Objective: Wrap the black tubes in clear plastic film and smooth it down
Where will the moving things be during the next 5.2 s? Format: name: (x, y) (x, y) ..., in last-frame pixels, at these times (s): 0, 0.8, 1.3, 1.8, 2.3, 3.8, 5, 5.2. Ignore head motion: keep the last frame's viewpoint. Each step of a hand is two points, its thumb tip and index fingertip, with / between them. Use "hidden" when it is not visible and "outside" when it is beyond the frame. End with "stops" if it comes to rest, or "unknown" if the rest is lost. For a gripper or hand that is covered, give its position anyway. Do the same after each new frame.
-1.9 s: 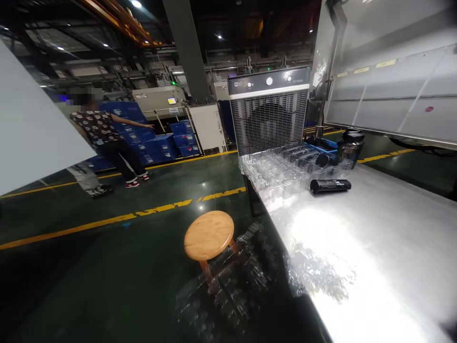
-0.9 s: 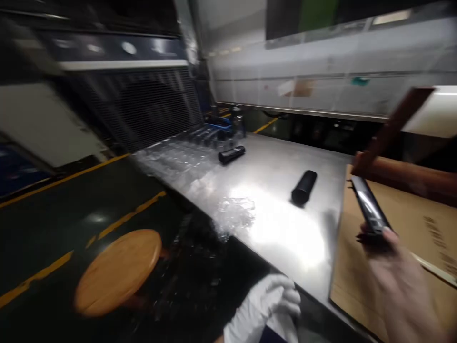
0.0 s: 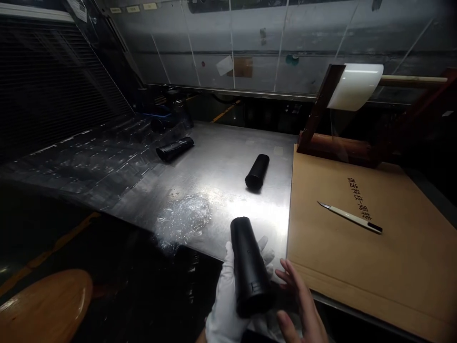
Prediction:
black plastic tube: (250, 266) (245, 271) (233, 247) (241, 250) (286, 226) (318, 211) stops
roll of clear plastic film: (356, 87) (356, 87) (356, 87) (356, 87) (356, 87) (356, 87) (360, 78) (368, 72)
strip of clear plastic film: hidden hidden hidden hidden hidden (340, 130) (341, 151) (342, 156)
left hand: (236, 249)/(261, 242) (234, 298)/(262, 272) (223, 274)/(233, 266) (235, 277)/(243, 284) (293, 256)/(291, 254) (306, 193)/(294, 183) (330, 158)/(327, 165) (330, 171)/(324, 178)
right hand: (285, 308)/(290, 266) (260, 312)/(274, 263) (271, 307)/(278, 264) (275, 302)/(277, 267) (338, 249)/(326, 230) (350, 145)/(361, 137) (353, 163)/(353, 174) (353, 177)/(354, 189)

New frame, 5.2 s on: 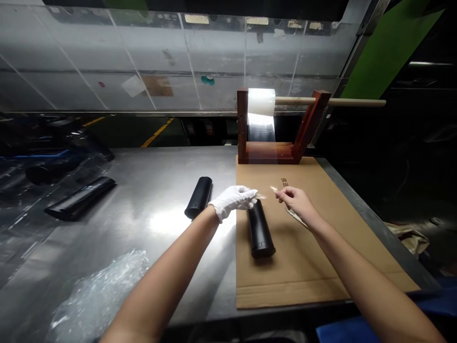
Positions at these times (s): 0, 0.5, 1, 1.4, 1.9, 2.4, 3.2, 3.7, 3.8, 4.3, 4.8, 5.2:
black plastic tube: (259, 230) (259, 230) (261, 223) (261, 221) (260, 220) (264, 220) (265, 221) (266, 220) stops
strip of clear plastic film: (264, 175) (263, 214) (262, 216) (262, 218) (261, 218) (265, 218) (267, 219) stops
left hand: (257, 192)/(255, 199) (253, 231)/(249, 243) (262, 236)/(261, 242) (252, 234)/(253, 244) (251, 235)/(251, 246) (255, 235)/(257, 247) (254, 236)/(256, 248) (255, 238)/(260, 247) (255, 239)/(261, 249) (254, 240)/(261, 249) (257, 240)/(259, 243) (264, 207)/(257, 190)
right hand: (274, 193)/(279, 201) (274, 237)/(280, 244) (272, 232)/(277, 241) (275, 235)/(281, 245) (274, 238)/(281, 246) (278, 239)/(285, 248) (280, 241)/(286, 250) (279, 241)/(287, 252) (280, 241)/(281, 245) (279, 242)/(274, 239) stops

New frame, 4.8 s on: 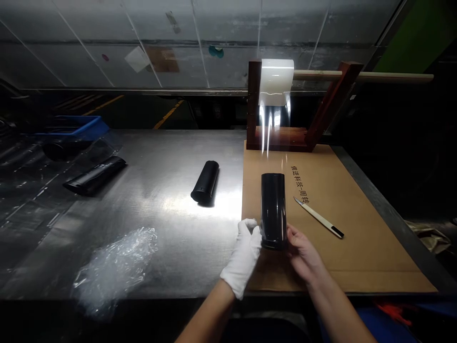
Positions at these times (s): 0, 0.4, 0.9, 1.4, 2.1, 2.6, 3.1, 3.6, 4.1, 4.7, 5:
black plastic tube: (273, 212) (275, 211) (272, 211) (269, 214) (264, 213) (260, 213) (259, 214) (262, 215) (260, 217) (258, 226) (261, 244)
cream-handled knife: (320, 218) (320, 218) (320, 218) (320, 218) (318, 211) (293, 171) (289, 172) (315, 175) (288, 173) (288, 192) (289, 200)
strip of clear plastic film: (273, 210) (275, 209) (272, 209) (269, 210) (264, 210) (260, 211) (259, 212) (262, 213) (260, 215) (258, 223) (262, 241)
left hand: (263, 226)/(265, 229) (272, 193)/(265, 175) (260, 220)/(271, 215) (258, 225)/(265, 215) (263, 229)/(262, 219) (261, 229)/(259, 223) (258, 229)/(258, 222) (256, 230)/(263, 219) (255, 230)/(260, 221) (259, 251)/(253, 242) (259, 269)/(259, 260)
right hand: (286, 230)/(279, 226) (284, 230)/(278, 226) (284, 230)/(275, 226) (256, 213)/(260, 180) (317, 205)/(317, 211) (296, 172)/(290, 168) (293, 171)/(286, 167) (311, 180)/(305, 172) (286, 175)/(278, 171) (280, 207)/(273, 205) (267, 206)/(262, 189)

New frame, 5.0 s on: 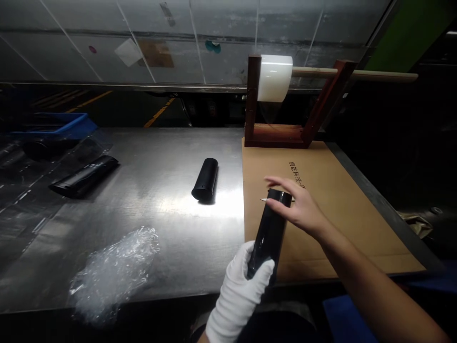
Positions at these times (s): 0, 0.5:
black plastic tube: (270, 235) (278, 288)
cream-handled knife: (293, 192) (294, 206)
strip of clear plastic film: (270, 232) (279, 284)
left hand: (269, 259)/(267, 252) (261, 307)/(273, 289)
right hand: (273, 199)/(267, 182) (310, 242)/(305, 236)

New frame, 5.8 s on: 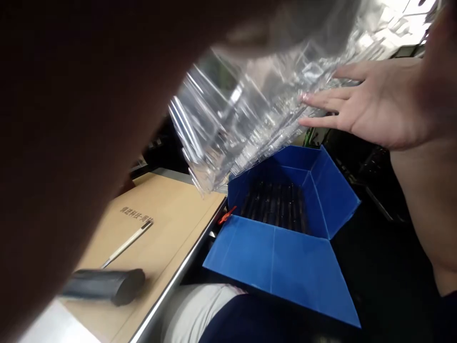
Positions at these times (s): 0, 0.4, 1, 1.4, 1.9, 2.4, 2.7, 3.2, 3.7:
clear molded plastic tray: (257, 105) (335, 151) (286, 218) (292, 217) (313, 186) (305, 191) (295, 206) (288, 201) (291, 191)
right hand: (437, 75)/(370, 120) (386, 119)/(343, 142) (352, 223)/(330, 211) (371, 201)/(338, 197) (348, 172)/(328, 160) (349, 191)/(337, 177) (350, 216)/(343, 209) (301, 232)/(303, 209) (301, 197)/(302, 190)

